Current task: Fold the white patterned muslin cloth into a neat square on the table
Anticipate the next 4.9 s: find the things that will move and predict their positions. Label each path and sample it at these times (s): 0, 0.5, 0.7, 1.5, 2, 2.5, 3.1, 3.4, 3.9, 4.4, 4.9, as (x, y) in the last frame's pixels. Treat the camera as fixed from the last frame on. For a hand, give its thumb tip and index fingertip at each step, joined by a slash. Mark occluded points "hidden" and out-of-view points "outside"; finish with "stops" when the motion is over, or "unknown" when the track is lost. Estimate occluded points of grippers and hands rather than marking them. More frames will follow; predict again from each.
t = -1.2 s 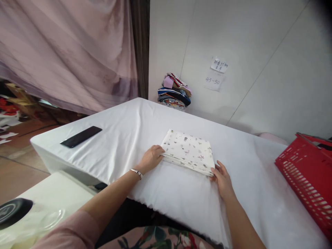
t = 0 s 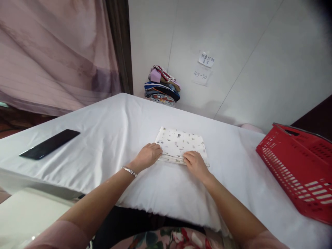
white patterned muslin cloth: (181, 146) (180, 146) (180, 146) (180, 146) (179, 146) (179, 147) (180, 148) (180, 148) (183, 152) stops
left hand: (161, 153)/(161, 155) (160, 154)/(161, 155) (160, 155)/(160, 156) (166, 155)/(166, 155) (170, 149)/(169, 149) (168, 151)/(167, 144) (168, 152)/(168, 144) (162, 147)/(161, 142) (164, 157)/(158, 148) (164, 162)/(158, 152) (170, 145)/(167, 137)
right hand: (185, 159)/(182, 159) (185, 159)/(181, 160) (184, 160)/(180, 161) (185, 165)/(179, 159) (187, 150)/(185, 143) (186, 149)/(188, 142) (190, 145)/(193, 139) (198, 149)/(201, 142) (207, 156)/(210, 147) (187, 152)/(187, 143) (179, 156)/(180, 147)

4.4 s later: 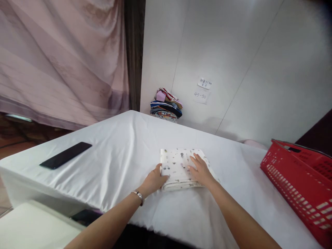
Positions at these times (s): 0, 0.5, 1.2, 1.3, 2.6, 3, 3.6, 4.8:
white patterned muslin cloth: (185, 168) (185, 168) (183, 169) (182, 169) (179, 167) (177, 164) (177, 163) (174, 158)
left hand: (167, 176)/(161, 165) (173, 159)/(170, 151) unknown
right hand: (189, 166)/(190, 158) (182, 170)/(183, 162) (190, 156)/(193, 150) (190, 156)/(193, 151) (204, 161)/(206, 152) (197, 157)/(196, 152) (192, 169)/(190, 162) (208, 158)/(205, 158)

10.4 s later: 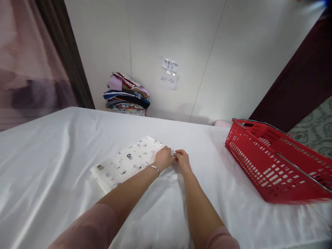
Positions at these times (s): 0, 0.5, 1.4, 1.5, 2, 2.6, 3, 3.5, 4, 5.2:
left hand: (172, 156)/(170, 154) (169, 153)/(169, 152) (168, 151)/(168, 150) (167, 151)/(168, 148) (168, 154)/(169, 152) (168, 153)/(167, 150) (167, 152)/(167, 150) (167, 150)/(167, 148) (168, 151)/(169, 149) (138, 165)/(138, 156)

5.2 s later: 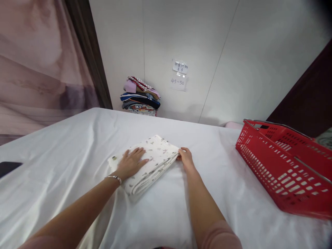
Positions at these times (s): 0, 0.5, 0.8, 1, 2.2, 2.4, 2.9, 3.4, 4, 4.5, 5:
left hand: (148, 159)/(148, 151) (153, 173)/(155, 164) (159, 171)/(159, 171) (159, 170)/(158, 173) (160, 170)/(158, 173) (161, 168)/(163, 167) (165, 164)/(167, 164) (171, 157)/(173, 157) (175, 157)/(176, 157) (155, 179)/(159, 179) (112, 169)/(109, 165)

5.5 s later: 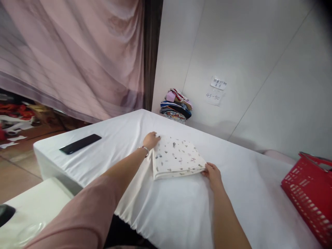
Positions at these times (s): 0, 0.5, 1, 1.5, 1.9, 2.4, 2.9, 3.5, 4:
left hand: (158, 140)/(157, 137) (156, 153)/(155, 153) (157, 172)/(158, 169) (156, 170)/(156, 174) (155, 168)/(154, 172) (156, 173)/(155, 173) (155, 173)/(155, 172) (160, 168)/(160, 164) (170, 164)/(170, 160)

